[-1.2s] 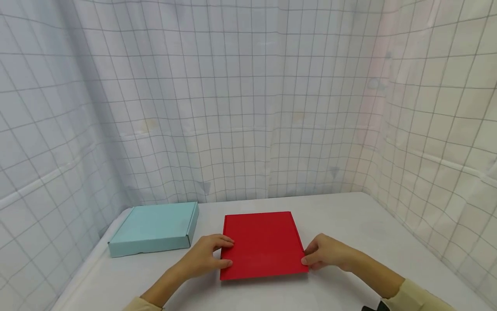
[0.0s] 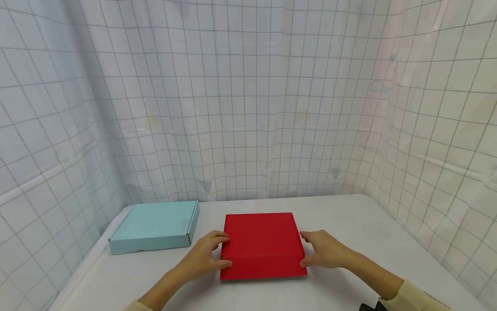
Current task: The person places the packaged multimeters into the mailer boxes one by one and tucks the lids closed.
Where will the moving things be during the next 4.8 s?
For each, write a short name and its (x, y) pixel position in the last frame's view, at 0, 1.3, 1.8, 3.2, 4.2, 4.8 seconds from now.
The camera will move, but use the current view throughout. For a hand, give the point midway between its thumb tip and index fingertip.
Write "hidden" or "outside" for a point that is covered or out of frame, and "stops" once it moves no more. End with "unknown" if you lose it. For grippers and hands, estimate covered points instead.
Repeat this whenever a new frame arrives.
red mailer box: (262, 244) (261, 245) (262, 244) (261, 242) (279, 233) (294, 227)
left hand: (224, 250) (218, 258) (218, 259) (219, 258) (239, 246) (257, 240)
right hand: (291, 249) (290, 253) (289, 255) (289, 254) (307, 241) (321, 235)

